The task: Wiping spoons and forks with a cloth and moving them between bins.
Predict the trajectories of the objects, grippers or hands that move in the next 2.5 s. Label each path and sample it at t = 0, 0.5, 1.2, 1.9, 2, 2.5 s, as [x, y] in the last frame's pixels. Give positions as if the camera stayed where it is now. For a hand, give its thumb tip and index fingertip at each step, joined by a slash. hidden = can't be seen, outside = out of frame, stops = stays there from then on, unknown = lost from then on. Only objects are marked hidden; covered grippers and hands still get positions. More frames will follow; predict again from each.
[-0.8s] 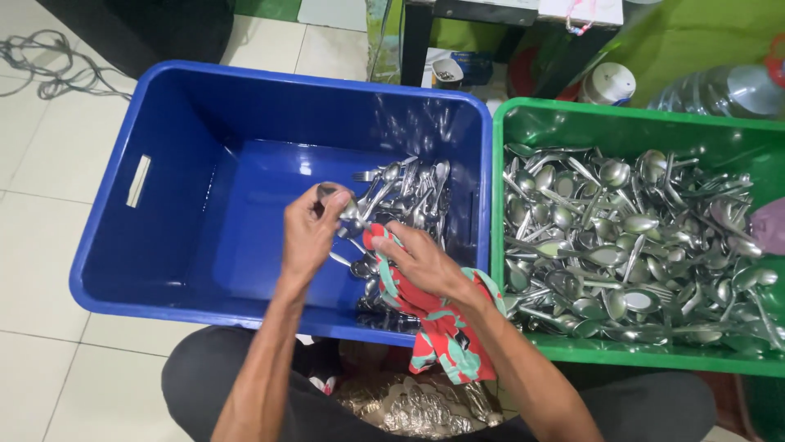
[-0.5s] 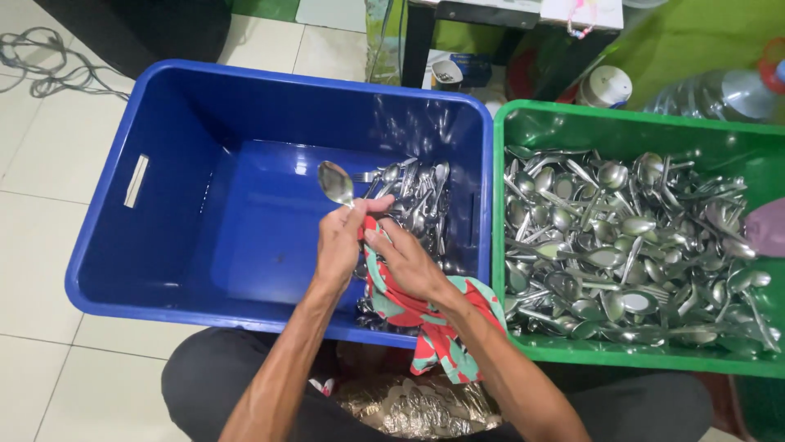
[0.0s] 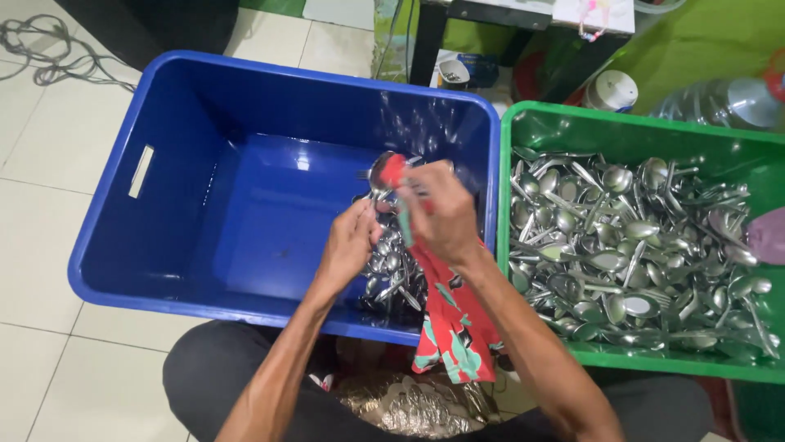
red and teal patterned cloth: [444, 295] [445, 292] [440, 286] [444, 294] [444, 295] [431, 311]
bunch of metal spoons: [377, 190] [378, 200] [380, 195] [361, 208] [355, 215] [340, 212]
left hand: [368, 210]/[387, 211] [368, 222]/[390, 222] [379, 225]/[386, 206] [347, 184]/[373, 169] [344, 183]/[365, 176] [321, 174]/[341, 187]
right hand: [400, 189]/[401, 176] [401, 175]/[405, 181] [413, 176]/[410, 167] [369, 205]/[366, 201] [355, 225]/[357, 227] [360, 253]/[359, 255]

